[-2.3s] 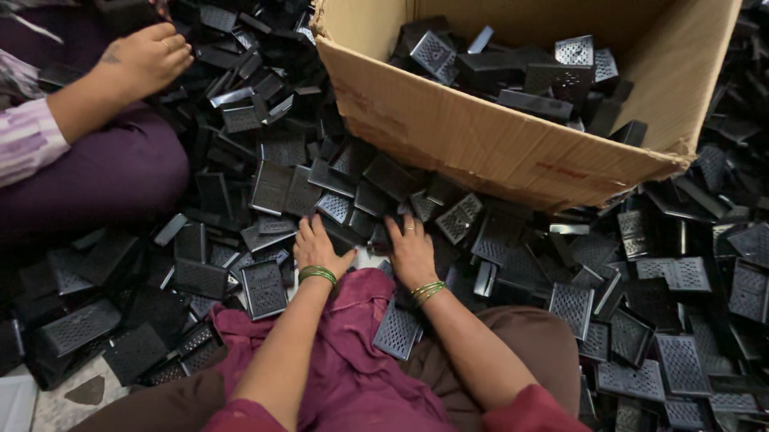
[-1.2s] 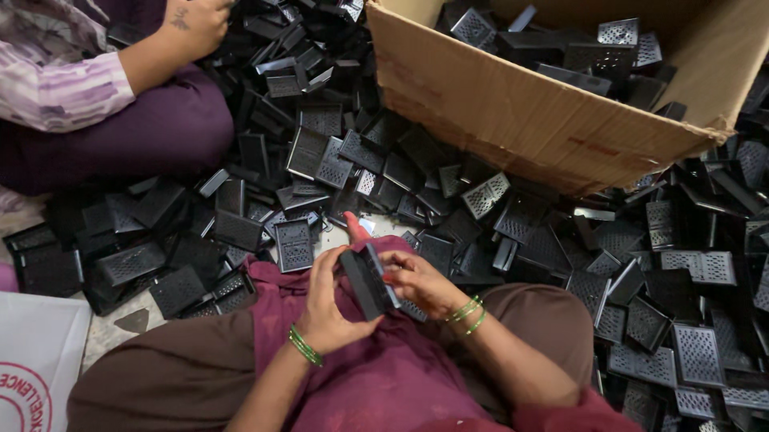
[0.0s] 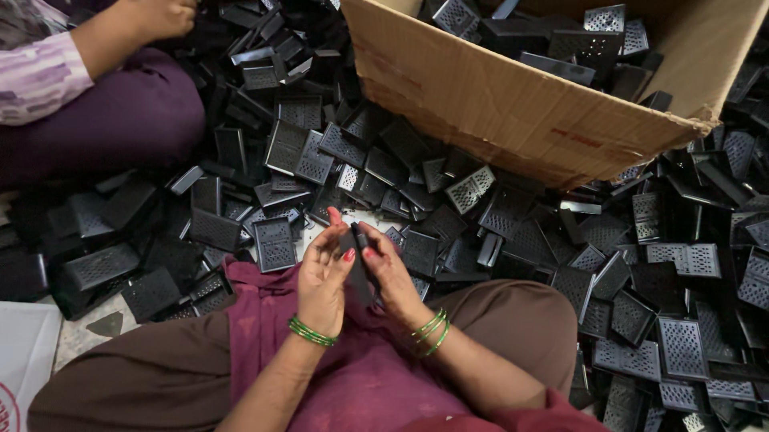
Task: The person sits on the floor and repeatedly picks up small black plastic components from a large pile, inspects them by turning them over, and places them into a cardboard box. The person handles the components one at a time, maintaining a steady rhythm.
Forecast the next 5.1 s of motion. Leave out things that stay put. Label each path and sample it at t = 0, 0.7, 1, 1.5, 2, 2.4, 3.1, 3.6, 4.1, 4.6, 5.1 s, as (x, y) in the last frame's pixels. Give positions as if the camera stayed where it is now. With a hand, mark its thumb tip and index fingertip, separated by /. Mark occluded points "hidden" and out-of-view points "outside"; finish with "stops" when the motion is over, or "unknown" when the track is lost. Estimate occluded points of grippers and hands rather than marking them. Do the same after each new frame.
black plastic case half: (353, 266) (349, 250) (353, 251) (345, 249) (362, 259) (329, 274) (606, 38) (555, 42) stops
black perforated case half: (367, 262) (360, 253) (362, 253) (363, 256) (373, 273) (337, 274) (611, 38) (555, 42) stops
black plastic case half: (274, 244) (274, 244) (274, 244) (274, 244) (274, 244) (274, 244) (284, 236) (275, 236) (286, 227) (360, 257) (371, 248)
black perforated case half: hidden hidden hidden hidden hidden hidden hidden (425, 188) (418, 230) (392, 251) (391, 251)
left hand: (346, 258)/(334, 231) (357, 271)/(334, 235) (362, 272)/(339, 230) (347, 262)/(348, 241) (354, 272)/(355, 262) (301, 257)/(308, 262) (315, 258)/(281, 242) (305, 249)/(263, 230) (316, 244)/(275, 227) (381, 283)/(337, 244) (378, 259)/(365, 240)
right hand: (372, 253)/(361, 230) (367, 273)/(357, 231) (371, 276)/(360, 235) (351, 281)/(370, 231) (379, 241)/(383, 250) (336, 290)/(342, 267) (613, 51)/(648, 16) (411, 190)/(443, 184) (420, 238)/(424, 205) (390, 250)/(388, 229) (402, 247)/(392, 220)

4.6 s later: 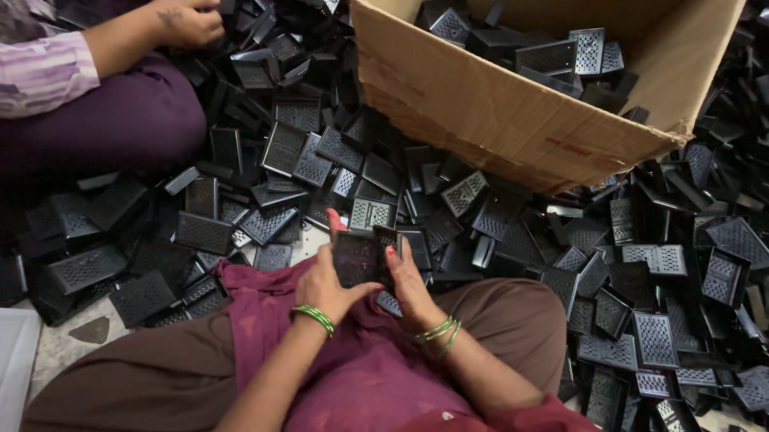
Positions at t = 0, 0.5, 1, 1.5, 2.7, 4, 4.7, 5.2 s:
black plastic case half: (357, 259) (370, 250) (356, 245) (364, 244) (368, 264) (472, 21) stops
black perforated case half: (386, 253) (387, 252) (367, 246) (374, 244) (374, 257) (472, 21) stops
black plastic case half: (273, 258) (273, 258) (273, 258) (273, 258) (273, 258) (269, 256) (277, 250) (343, 244)
black perforated case half: hidden hidden hidden hidden hidden hidden (365, 184) (370, 241)
left hand: (376, 285)/(331, 247) (374, 261)/(360, 242) (353, 264)/(341, 230) (360, 270)/(345, 233) (339, 257)/(346, 252) (291, 262)/(245, 252) (281, 255)/(258, 233) (348, 266)/(337, 232)
right hand: (386, 252)/(381, 231) (398, 248)/(386, 222) (369, 272)/(368, 235) (379, 273)/(372, 229) (380, 273)/(393, 252) (369, 223)/(369, 179) (367, 198)/(372, 172) (366, 250)/(369, 221)

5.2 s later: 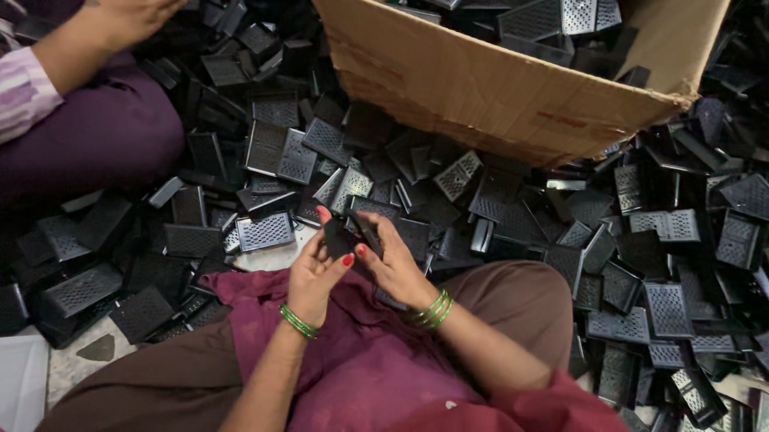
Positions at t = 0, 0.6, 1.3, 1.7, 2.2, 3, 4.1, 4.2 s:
black plastic case half: (339, 239) (346, 242) (345, 240) (336, 244) (343, 253) (350, 261) (344, 243) (345, 241)
black perforated case half: (365, 234) (363, 240) (358, 240) (352, 253) (356, 254) (359, 260) (361, 249) (360, 245)
left hand: (346, 260)/(333, 226) (359, 270)/(340, 226) (357, 269)/(339, 227) (336, 264)/(331, 227) (351, 287)/(330, 228) (358, 294)/(329, 236) (344, 263)/(340, 234) (338, 254)/(340, 235)
right hand: (361, 244)/(362, 213) (366, 252)/(363, 222) (368, 257)/(353, 219) (345, 278)/(343, 225) (361, 290)/(356, 229) (355, 294)/(357, 233) (347, 279)/(365, 219) (344, 276)/(368, 215)

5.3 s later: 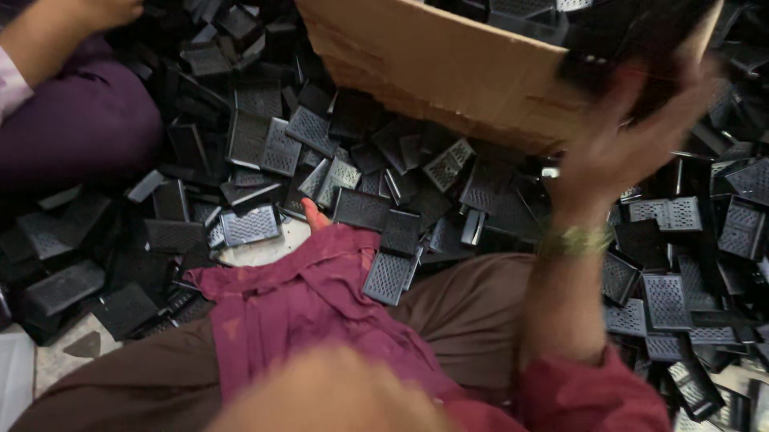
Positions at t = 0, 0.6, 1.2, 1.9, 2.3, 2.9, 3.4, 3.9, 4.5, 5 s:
black plastic case half: hidden hidden hidden hidden (340, 180) (300, 199) (307, 208) (328, 232) (305, 199) (307, 200)
black perforated case half: hidden hidden hidden hidden hidden (379, 171) (382, 179) (361, 203) (334, 211) (335, 203)
black perforated case half: hidden hidden hidden (420, 177) (411, 165) (332, 153) stops
left hand: (366, 374)/(380, 342) (423, 265)/(428, 239) (384, 259)/(386, 233) (339, 181)/(316, 162) (345, 209)/(321, 170) (275, 199)/(306, 192) (290, 213)/(309, 208) (315, 208)/(326, 202) (315, 205)/(300, 188) (301, 203)/(318, 188)
right hand: (618, 78)/(665, 58) (392, 190)/(396, 171) (379, 210)/(368, 196) (439, 172)/(434, 154) (429, 170)/(434, 145) (395, 204)/(378, 180) (404, 172)/(409, 158) (375, 179)/(382, 171) (354, 221)/(329, 198) (337, 224)/(338, 182)

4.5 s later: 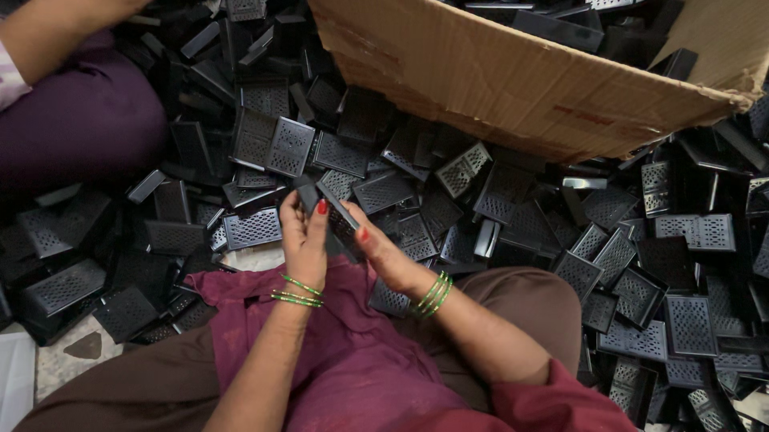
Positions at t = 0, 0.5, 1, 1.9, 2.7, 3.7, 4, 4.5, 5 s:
black plastic case half: (311, 202) (313, 203) (318, 209) (330, 217) (329, 207) (319, 215) (660, 74) hidden hidden
black perforated case half: (340, 216) (341, 208) (335, 210) (344, 217) (338, 207) (323, 216) (664, 78) hidden hidden
shiny perforated case half: hidden hidden hidden hidden hidden hidden hidden (379, 220) (302, 234)
left hand: (321, 209)/(306, 189) (307, 207)/(325, 191) (311, 215)/(330, 192) (321, 223)/(332, 191) (339, 233)/(322, 195) (299, 207)/(302, 219) (363, 224)/(330, 198) (343, 237)/(339, 232) (276, 217)/(281, 215)
right hand: (361, 229)/(335, 202) (343, 231)/(346, 186) (336, 242)/(344, 183) (346, 250)/(347, 195) (345, 260)/(341, 193) (333, 225)/(345, 211) (614, 128)/(671, 127) (609, 99)/(683, 85) (376, 207)/(372, 193)

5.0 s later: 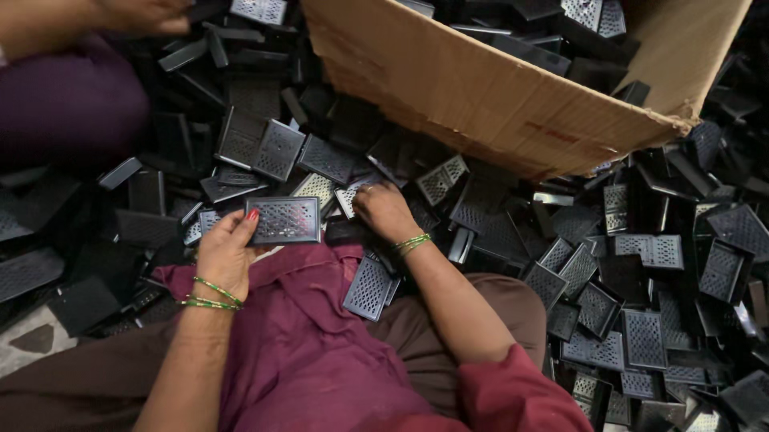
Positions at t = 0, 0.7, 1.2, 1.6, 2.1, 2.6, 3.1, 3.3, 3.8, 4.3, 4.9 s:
shiny perforated case half: (282, 220) (319, 282) stops
black plastic case half: hidden (343, 226) (340, 231) (324, 209) (295, 217) (294, 209) (320, 212) (318, 207) (332, 158) (591, 77) (594, 72)
black perforated case half: hidden hidden (372, 187) (349, 187) (309, 224) (305, 211) (326, 211) (327, 206) (337, 159) (595, 78) (594, 72)
left hand: (254, 216)/(260, 214) (328, 249)/(329, 228) (334, 254)/(341, 236) (308, 212)/(304, 204) (294, 206)/(288, 195) (286, 214)/(307, 207) (334, 221)/(338, 208) (328, 218)/(322, 210) (293, 179)/(293, 171) (332, 205)/(308, 161) (292, 176)/(252, 148)
right hand: (356, 213)/(352, 200) (379, 197)/(385, 186) (385, 185)/(392, 174) (357, 190)/(361, 184) (315, 226)/(317, 208) (310, 232)/(311, 188) (347, 209)/(336, 179) (341, 200)/(337, 180) (365, 190)/(379, 151) (599, 100)/(656, 58) (372, 253)/(380, 237)

